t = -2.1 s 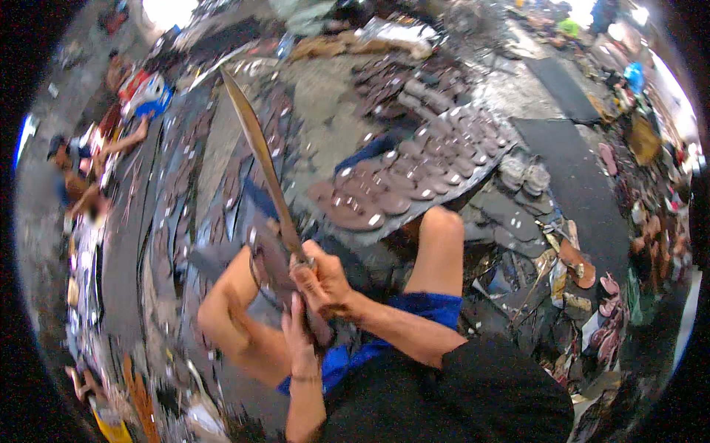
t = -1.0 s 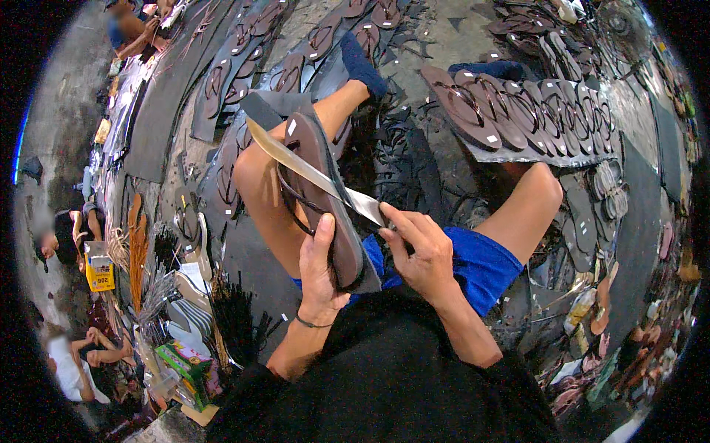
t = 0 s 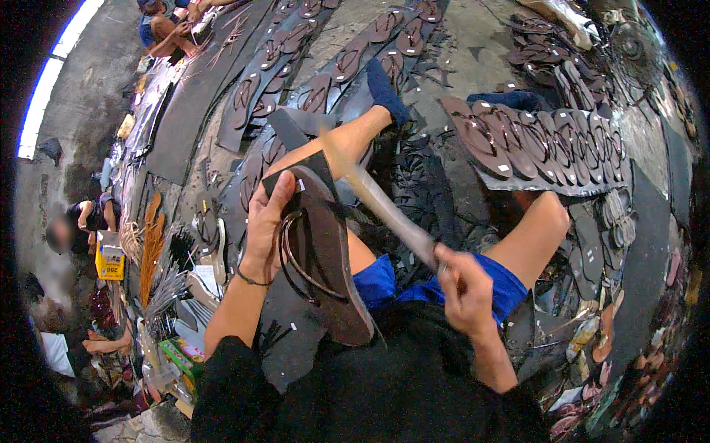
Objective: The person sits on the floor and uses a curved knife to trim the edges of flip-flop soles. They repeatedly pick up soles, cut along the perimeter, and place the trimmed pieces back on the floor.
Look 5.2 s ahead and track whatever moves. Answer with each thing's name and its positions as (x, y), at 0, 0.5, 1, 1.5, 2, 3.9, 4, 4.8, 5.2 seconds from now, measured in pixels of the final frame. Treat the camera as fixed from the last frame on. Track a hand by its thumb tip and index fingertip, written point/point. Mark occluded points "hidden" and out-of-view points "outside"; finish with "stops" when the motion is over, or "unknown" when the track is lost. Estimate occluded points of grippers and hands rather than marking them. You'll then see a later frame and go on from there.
curved knife: (390, 214) (362, 267) (366, 262) (354, 207) (477, 194) (344, 221) (339, 214) (429, 148) (387, 273)
brown flip-flop: (322, 255) (336, 274) (337, 277) (368, 278) (378, 157) (337, 254) (337, 253) (349, 265) (340, 289)
left hand: (288, 173)/(300, 171) (294, 196)/(302, 196) (306, 203)/(309, 204) (373, 238)/(372, 227) (404, 181)/(400, 165) (335, 278)/(349, 274) (334, 278)/(348, 273) (342, 208)/(354, 206) (328, 229)/(342, 223)
right hand: (441, 271)/(439, 252) (421, 309)/(424, 288) (418, 307)/(422, 288) (419, 240)/(417, 228) (491, 258)/(496, 242) (384, 265)/(389, 247) (380, 256)/(385, 237) (434, 233)/(445, 212) (439, 311)/(446, 292)

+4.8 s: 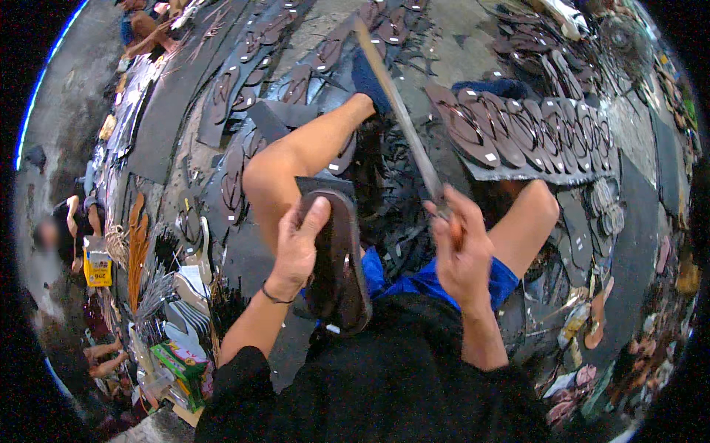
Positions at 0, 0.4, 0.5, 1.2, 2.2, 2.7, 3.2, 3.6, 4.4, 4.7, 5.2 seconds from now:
curved knife: (413, 138) (373, 268) (374, 264) (315, 204) (372, 249) (383, 217) (543, 191) (442, 185) (415, 137) (407, 124) (397, 95)
brown flip-flop: (333, 262) (325, 289) (327, 286) (337, 288) (322, 221) (330, 226) hidden hidden hidden hidden hidden
brown flip-flop: (463, 127) (463, 127) (463, 127) (463, 127) (463, 127) (463, 127) (467, 120) (404, 111) (401, 143) (401, 141) (325, 129)
brown flip-flop: (491, 128) (491, 128) (491, 128) (491, 128) (491, 128) (491, 128) (497, 125) (443, 114) (440, 136) stops
brown flip-flop: (517, 132) (517, 132) (517, 132) (517, 132) (517, 132) (517, 132) (523, 131) (484, 120) (478, 132) stops
rubber sheet with attached flip-flops: (529, 136) (529, 136) (529, 136) (529, 136) (529, 136) (529, 136) (532, 139) (507, 132) (515, 143) stops
left hand: (323, 204)/(335, 201) (310, 227)/(323, 219) (322, 232)/(332, 223) (384, 243)/(383, 221) (330, 232)/(349, 228) (350, 247)/(354, 236) (480, 142)/(485, 147) (400, 126)/(406, 129) (397, 166)/(407, 165) (395, 165)/(406, 163) (310, 221)/(287, 188)
right hand: (420, 227)/(431, 205) (428, 306)/(434, 286) (438, 300)/(445, 278) (409, 220)/(397, 201) (421, 305)/(424, 284) (404, 267)/(404, 259) (509, 226)/(516, 211) (443, 252)/(449, 244) (421, 189)/(421, 170) (415, 160)/(423, 141) (402, 127)/(397, 131)

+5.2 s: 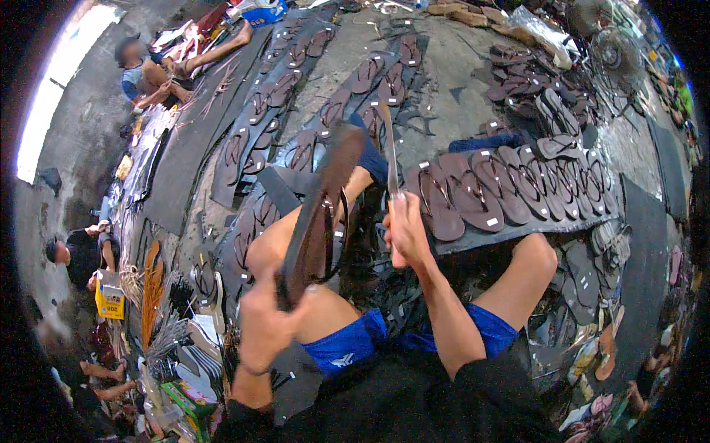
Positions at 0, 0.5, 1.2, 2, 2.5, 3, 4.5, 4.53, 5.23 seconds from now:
curved knife: (392, 166) (368, 315) (353, 305) (387, 215) (427, 320) (347, 310) (359, 333) (360, 332) (320, 279)
brown flip-flop: (322, 216) (316, 342) (342, 344) (327, 293) (349, 272) (334, 316) (321, 353) (323, 353) (351, 353)
left hand: (312, 296)/(291, 268) (269, 277)/(281, 270) (325, 296)/(324, 276) (359, 358)/(370, 338) (347, 272)/(357, 260) (330, 321)/(342, 313) (292, 294)/(305, 286) (296, 295)/(309, 287) (370, 333)/(374, 310)
right hand: (397, 199)/(394, 200) (419, 362)/(420, 346) (414, 349)/(418, 328) (419, 300)/(416, 258) (450, 370)/(458, 355) (395, 351)/(393, 335) (407, 369)/(411, 350) (410, 366)/(414, 346) (380, 292)/(382, 279)

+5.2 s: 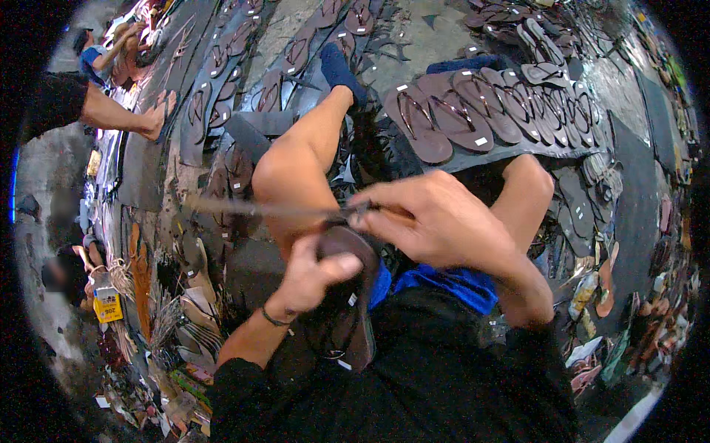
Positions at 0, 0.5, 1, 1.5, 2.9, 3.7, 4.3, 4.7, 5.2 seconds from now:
curved knife: (294, 212) (449, 184) (396, 238) (384, 180) (412, 148) (401, 124) (385, 93) (352, 253) (302, 175)
brown flip-flop: (344, 297) (341, 180) (328, 220) (337, 215) hidden hidden hidden hidden hidden
brown flip-flop: (418, 124) (418, 124) (418, 124) (418, 124) (401, 134) (370, 138) (340, 161) (306, 209) (312, 223)
left hand: (361, 269)/(363, 242) (368, 188)/(368, 173) (354, 233)/(359, 217) (368, 253)/(367, 231) (406, 141)/(417, 147) (375, 176)/(381, 170) (354, 189)/(360, 187) (305, 233)/(326, 233) (319, 240)/(340, 242)
right hand: (366, 216)/(367, 203) (473, 255)/(479, 234) (443, 293)/(450, 274) (400, 243)/(398, 235) (423, 199)/(433, 193) (390, 110)/(391, 114) (403, 180)/(387, 175) (417, 292)/(412, 271) (358, 218)/(355, 194)

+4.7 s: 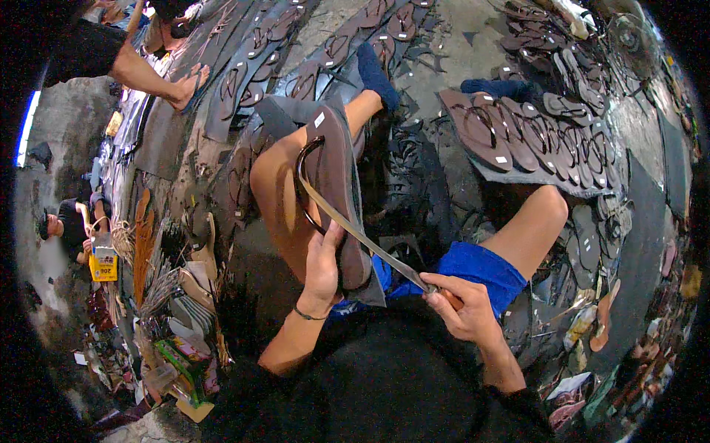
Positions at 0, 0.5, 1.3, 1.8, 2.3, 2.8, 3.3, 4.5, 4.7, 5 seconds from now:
curved knife: (372, 246) (337, 160) (364, 244) (346, 211) (327, 185) (387, 209) (426, 226) (375, 180) (398, 140) (381, 188)
brown flip-flop: (335, 194) (340, 210) (315, 257) (334, 251) (340, 259) (327, 143) (380, 156) (352, 213) (382, 270) (323, 256)
left hand: (330, 218)/(349, 222) (342, 227)/(362, 233) (290, 183)/(295, 173) (315, 208)/(312, 186) (340, 221)/(336, 197) (372, 161)/(369, 145) (387, 177)/(396, 169) (373, 269)/(377, 248) (369, 305)/(378, 274) (298, 189)/(320, 187)
right hand: (430, 295)/(428, 273) (384, 212)/(386, 188) (415, 300)/(417, 278) (416, 264)/(421, 239) (399, 216)/(400, 205) (493, 222)/(493, 201) (454, 288)/(465, 270) (420, 230)/(422, 207) (397, 219)/(403, 207) (434, 263)/(435, 239)

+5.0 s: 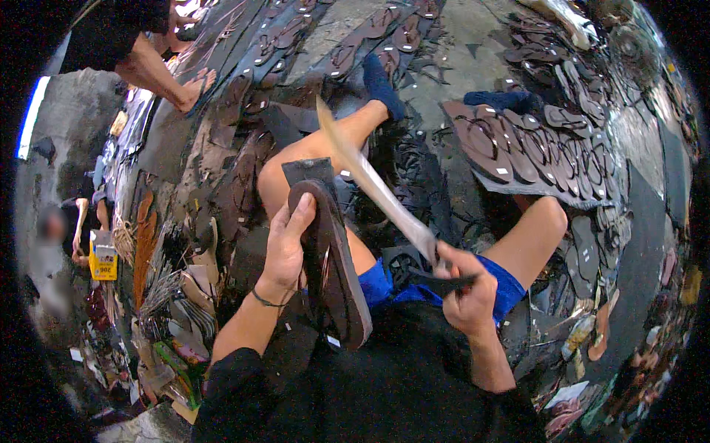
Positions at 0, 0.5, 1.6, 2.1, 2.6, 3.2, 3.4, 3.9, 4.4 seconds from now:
curved knife: (386, 199) (368, 252) (365, 147) (387, 247) (522, 169) (479, 193) (467, 180) (454, 175) hidden
brown flip-flop: (330, 264) (345, 284) (354, 187) (343, 219) (457, 131) hidden hidden hidden hidden
brown flip-flop: (479, 143) (479, 143) (479, 143) (479, 143) (461, 132) (439, 119) (437, 122) (434, 144) (432, 143)
rubber sheet with attached flip-flops: (534, 154) (534, 154) (534, 154) (534, 154) (534, 154) (528, 148) (525, 149) (527, 152) (518, 144)
left hand: (306, 198)/(327, 197) (334, 235)/(344, 228) (351, 195)/(379, 176) (340, 232)/(360, 225) (413, 175)/(419, 168) (431, 123)/(437, 130) (430, 135)/(435, 139) (428, 164)/(436, 164) (422, 164)/(430, 165)
right hand: (436, 273)/(437, 250) (437, 294)/(444, 270) (433, 234)/(454, 182) (430, 310)/(439, 288) (500, 200)/(489, 204) (468, 260)/(475, 248) (459, 243)/(466, 240) (454, 209)/(463, 205) (427, 161)/(435, 157)

